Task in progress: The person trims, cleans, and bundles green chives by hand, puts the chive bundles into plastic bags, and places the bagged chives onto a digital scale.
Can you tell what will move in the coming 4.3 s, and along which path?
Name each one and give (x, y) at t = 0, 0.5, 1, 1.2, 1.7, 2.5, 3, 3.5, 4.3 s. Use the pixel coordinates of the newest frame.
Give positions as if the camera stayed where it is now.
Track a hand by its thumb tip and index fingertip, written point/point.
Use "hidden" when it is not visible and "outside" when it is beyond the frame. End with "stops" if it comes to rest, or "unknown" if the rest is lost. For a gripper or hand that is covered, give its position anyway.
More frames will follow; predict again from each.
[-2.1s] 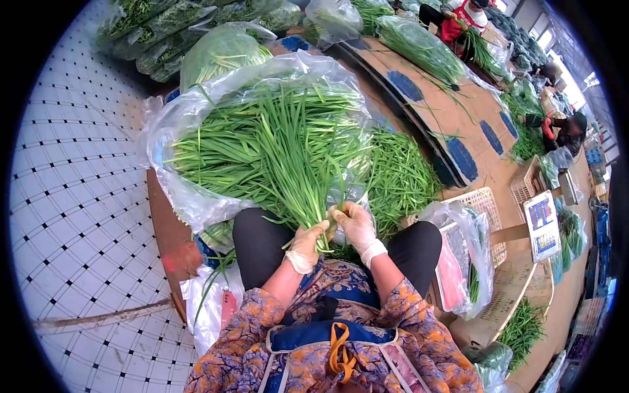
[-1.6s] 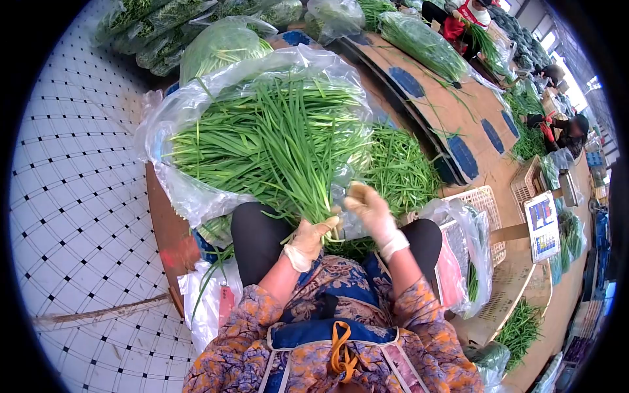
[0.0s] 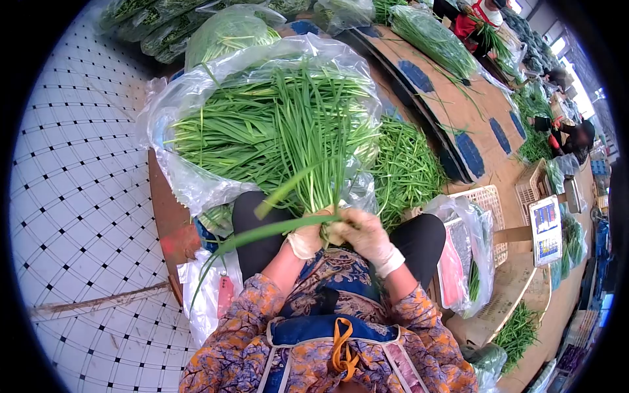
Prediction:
bunch of green chives: (314, 157) (315, 151) (321, 151) (318, 150) (322, 149) (315, 148) (321, 157) (315, 157) (297, 157)
left hand: (327, 209)/(343, 209) (333, 193)/(342, 193) (334, 196)/(343, 194) (333, 195)/(347, 196) (334, 197)/(340, 194) (336, 199)/(331, 187) (327, 209)/(340, 205) (317, 203)/(333, 199) (288, 199)/(326, 196)
right hand: (335, 226)/(332, 218) (367, 192)/(379, 178) (341, 206)/(347, 204) (339, 206)/(342, 206) (342, 216)/(345, 211) (317, 207)/(343, 174) (350, 192)/(341, 195) (355, 190)/(346, 188) (314, 219)/(312, 197)

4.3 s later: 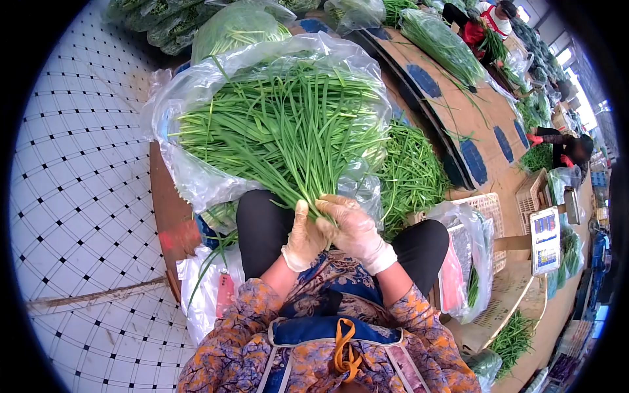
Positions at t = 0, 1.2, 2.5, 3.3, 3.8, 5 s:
bunch of green chives: (309, 157) (310, 156) (301, 163) (380, 171) (457, 187) (412, 201)
left hand: (298, 200)/(335, 199) (325, 200)/(336, 196) (304, 201)/(324, 192) (362, 244)/(346, 209) (404, 219)/(402, 202) (396, 186)/(389, 188)
right hand: (323, 222)/(322, 199) (360, 220)/(368, 222) (317, 188)/(315, 180) (361, 197)/(359, 189) (446, 221)/(432, 209) (416, 227)/(396, 212)

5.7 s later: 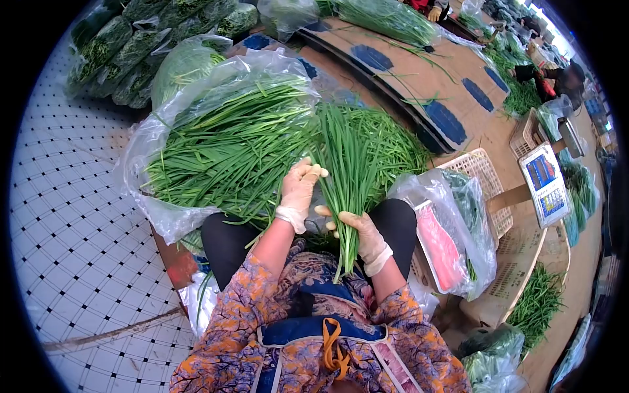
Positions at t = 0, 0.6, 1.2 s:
bunch of green chives: (349, 182) (351, 181) (364, 183)
left hand: (317, 166)/(321, 172) (281, 184)/(287, 181) (254, 199)/(257, 204)
right hand: (343, 213)/(331, 203) (339, 208)/(335, 196) (347, 198)/(344, 190)

